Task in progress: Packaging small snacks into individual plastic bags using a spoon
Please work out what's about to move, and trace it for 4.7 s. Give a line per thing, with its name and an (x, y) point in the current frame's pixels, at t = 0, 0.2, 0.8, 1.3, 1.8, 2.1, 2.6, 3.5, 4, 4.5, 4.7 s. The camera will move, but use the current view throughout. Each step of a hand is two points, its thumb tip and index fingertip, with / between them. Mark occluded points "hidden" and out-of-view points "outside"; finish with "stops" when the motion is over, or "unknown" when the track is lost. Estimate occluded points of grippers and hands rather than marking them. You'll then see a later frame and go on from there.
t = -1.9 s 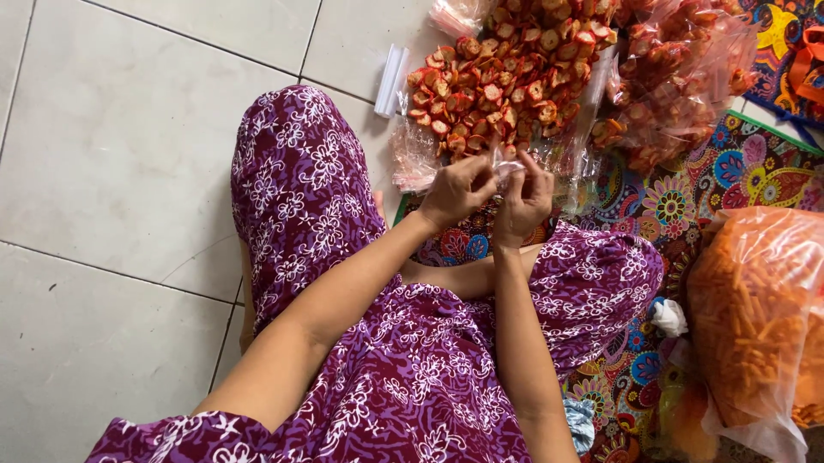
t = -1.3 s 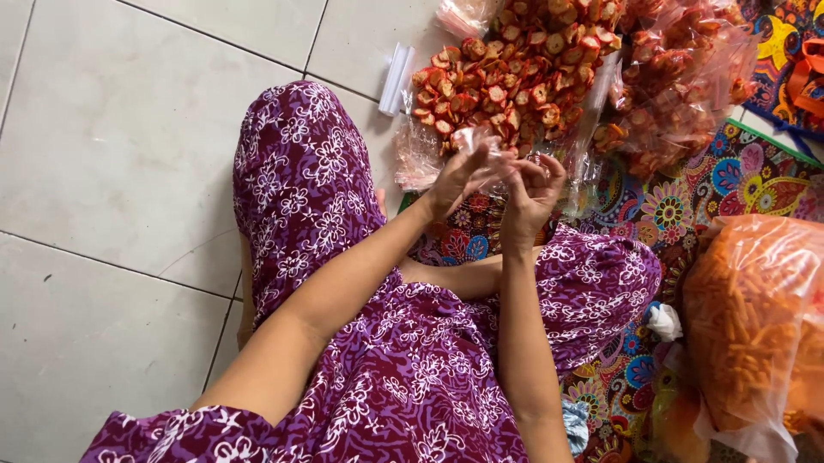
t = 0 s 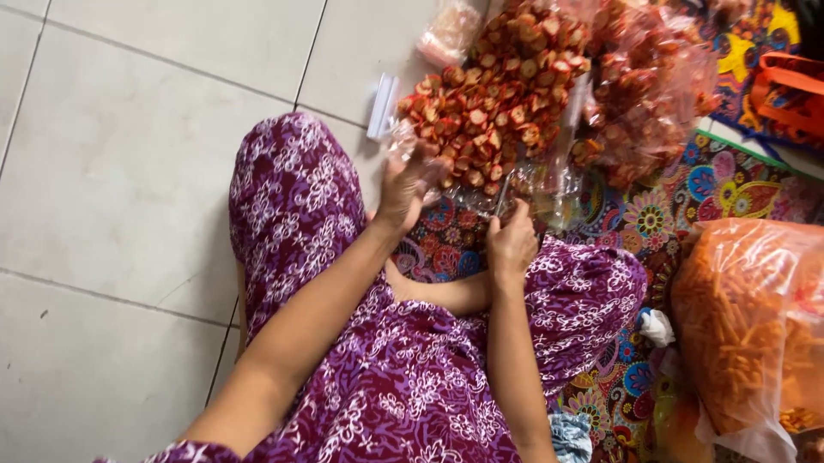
metal spoon: (502, 197) (508, 196) (554, 166) (542, 170) (540, 161) (535, 165) (548, 159) (524, 156) (541, 186) (532, 177) (527, 179)
small clear plastic bag: (412, 161) (403, 160) (407, 164) (408, 169) (416, 172) (438, 162) (461, 157) (473, 155) (468, 142) (453, 142) (454, 145)
left hand: (420, 143)/(419, 137) (407, 145)/(411, 144) (389, 150)/(418, 156) (391, 153)/(420, 159) (398, 140)/(436, 148) (430, 132)/(440, 136) (443, 123)/(437, 134) (444, 133)/(452, 141) (433, 118)/(472, 121) (434, 111)/(445, 118) (433, 113)/(435, 123)
right hand: (495, 221)/(516, 204) (495, 217)/(511, 199) (578, 183)/(586, 170) (570, 187)/(579, 173) (557, 174)/(568, 165) (553, 173)/(562, 164) (578, 177)/(590, 165) (565, 192)/(563, 175) (561, 197)/(566, 184) (549, 187)/(558, 177) (542, 185)/(549, 173)

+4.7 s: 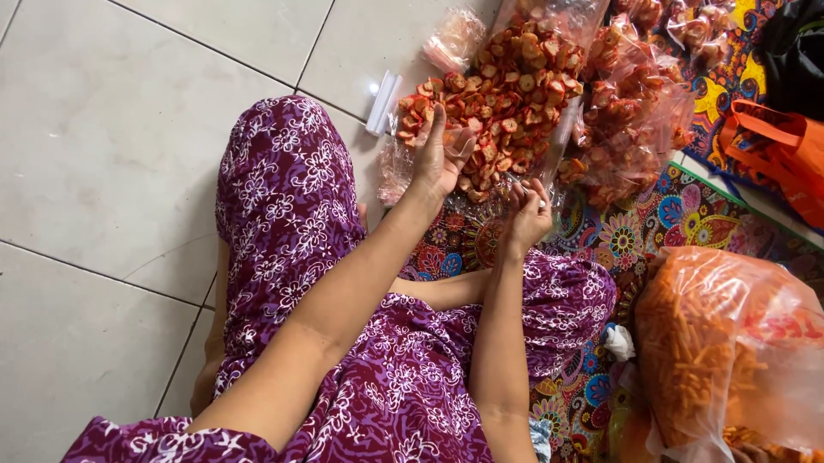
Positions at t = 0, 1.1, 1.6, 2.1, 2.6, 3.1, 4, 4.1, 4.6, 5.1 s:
metal spoon: (516, 185) (517, 163) (543, 181) (522, 192) (532, 192) (535, 181) (517, 194) (512, 195) (504, 191) (496, 186)
small clear plastic bag: (451, 144) (466, 152) (461, 151) (461, 151) (461, 150) (464, 154) (473, 149) (477, 149) (486, 159) (475, 155)
left hand: (435, 110)/(433, 121) (445, 118)/(440, 131) (418, 119)/(439, 136) (433, 119)/(437, 136) (436, 116)/(435, 135) (440, 125)/(439, 144) (448, 126)/(475, 135) (462, 127)/(459, 127) (479, 131)/(482, 133) (481, 143)/(482, 141)
right hand: (529, 192)/(537, 182) (553, 175)/(557, 160) (564, 198)/(567, 184) (542, 202)/(549, 191) (551, 208)/(560, 200) (572, 197)/(581, 183) (534, 206)/(547, 193) (523, 212)/(540, 198) (502, 192)/(510, 180) (481, 164)/(487, 168)

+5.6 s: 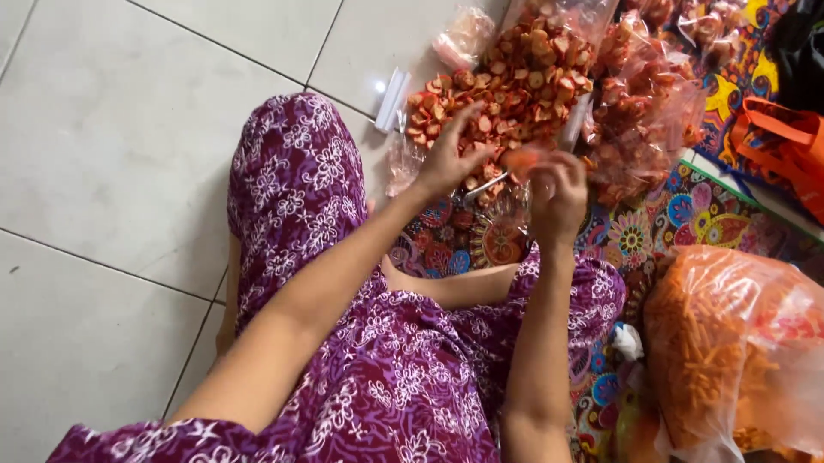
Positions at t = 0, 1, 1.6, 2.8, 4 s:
small clear plastic bag: (525, 161) (483, 177) (461, 175) (477, 187) (479, 194)
left hand: (500, 152)/(484, 100) (492, 176)/(490, 173) (471, 148)/(472, 147) (483, 165)/(482, 166) (488, 176)/(486, 173)
right hand: (535, 169)/(532, 172) (495, 186)/(501, 167) (474, 192)/(471, 195) (503, 184)/(500, 184) (500, 183)/(500, 183)

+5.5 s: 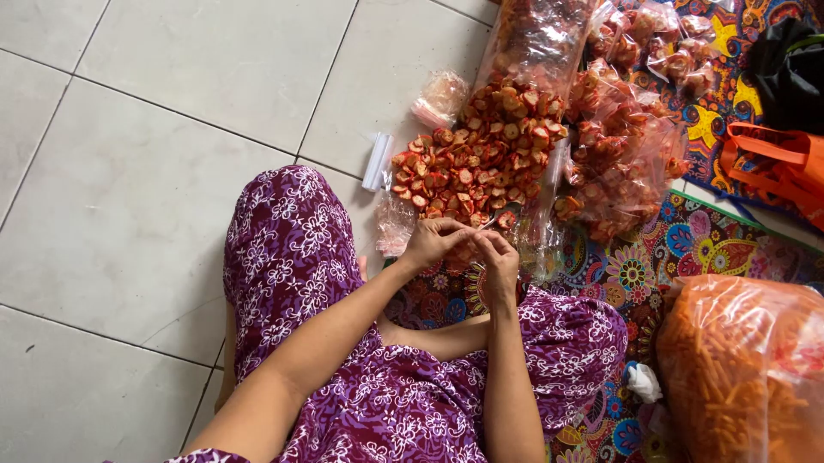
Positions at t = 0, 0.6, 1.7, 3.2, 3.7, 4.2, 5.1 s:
small clear plastic bag: (463, 247) (461, 253) (631, 178) hidden hidden hidden hidden
small clear plastic bag: hidden hidden hidden (447, 226) (476, 214) (459, 212) (461, 215)
left hand: (475, 228)/(474, 228) (471, 233)/(470, 234) (425, 193)/(430, 187) (401, 167)/(411, 160) (462, 232)/(462, 226) (465, 228)/(461, 231) (460, 228)/(456, 235)
right hand: (472, 235)/(473, 235) (468, 235)/(467, 235) (630, 182)/(637, 185) (465, 232)/(463, 230) (500, 227)/(526, 220) (465, 239)/(469, 227) (472, 235)/(483, 229)

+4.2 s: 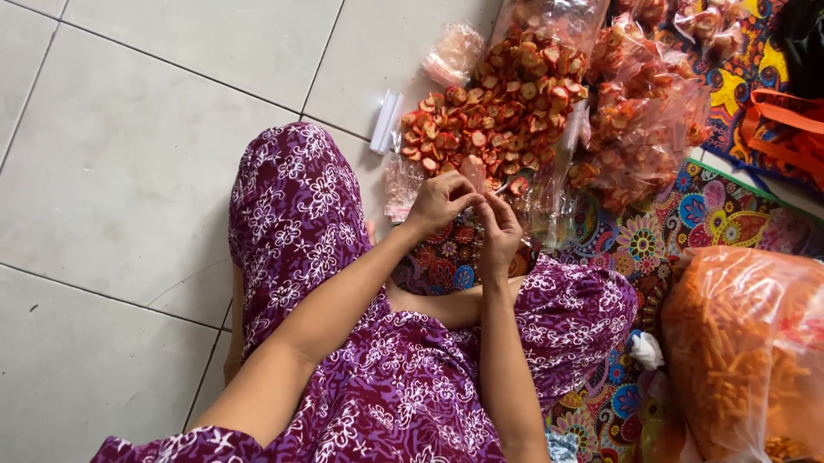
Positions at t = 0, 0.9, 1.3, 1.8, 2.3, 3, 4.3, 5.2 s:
metal spoon: (503, 188) (503, 188) (503, 188) (503, 188) (503, 188) hidden (526, 207) (519, 199)
small clear plastic bag: (475, 176) (477, 179) (485, 175) (471, 174) (450, 173) (422, 159) (431, 169) (472, 177)
left hand: (481, 193)/(476, 196) (475, 193)/(471, 200) (490, 206)/(475, 222) (469, 170)/(466, 136) (474, 178)/(447, 148) (432, 139)/(423, 136) (428, 134)/(407, 136) (442, 152)/(444, 170)
right hand: (481, 204)/(486, 192) (489, 200)/(500, 194) (490, 204)/(499, 187) (477, 206)/(484, 188) (464, 203)/(460, 193) (513, 190)/(507, 180) (549, 214)/(557, 207) (556, 208)/(559, 191)

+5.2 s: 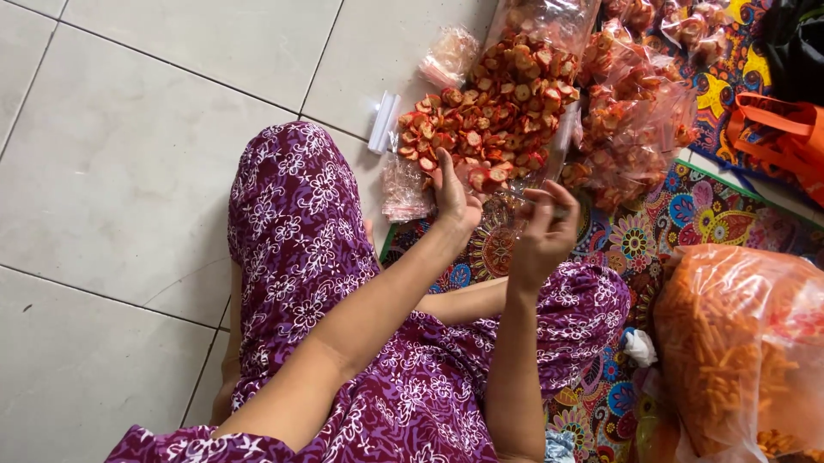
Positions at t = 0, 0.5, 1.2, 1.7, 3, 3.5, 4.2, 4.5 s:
metal spoon: (512, 190) (523, 177) (518, 199) (524, 201) (504, 194) (500, 199) hidden hidden
small clear plastic bag: (466, 175) (467, 173) (439, 166) (440, 171) (472, 176) (472, 175) (470, 170) (516, 172)
left hand: (437, 150)/(438, 169) (431, 143)/(436, 162) (448, 135)/(410, 144) (415, 143)/(432, 150) (436, 144)/(449, 172) (454, 146)/(466, 161) (483, 158)/(463, 156) (467, 147)/(450, 140)
right hand: (548, 201)/(550, 185) (555, 204)/(551, 191) (533, 204)/(540, 195) (540, 207)/(549, 199) (535, 219)/(531, 206) (510, 218)/(509, 202) (486, 183)/(495, 180) (519, 179)/(524, 181)

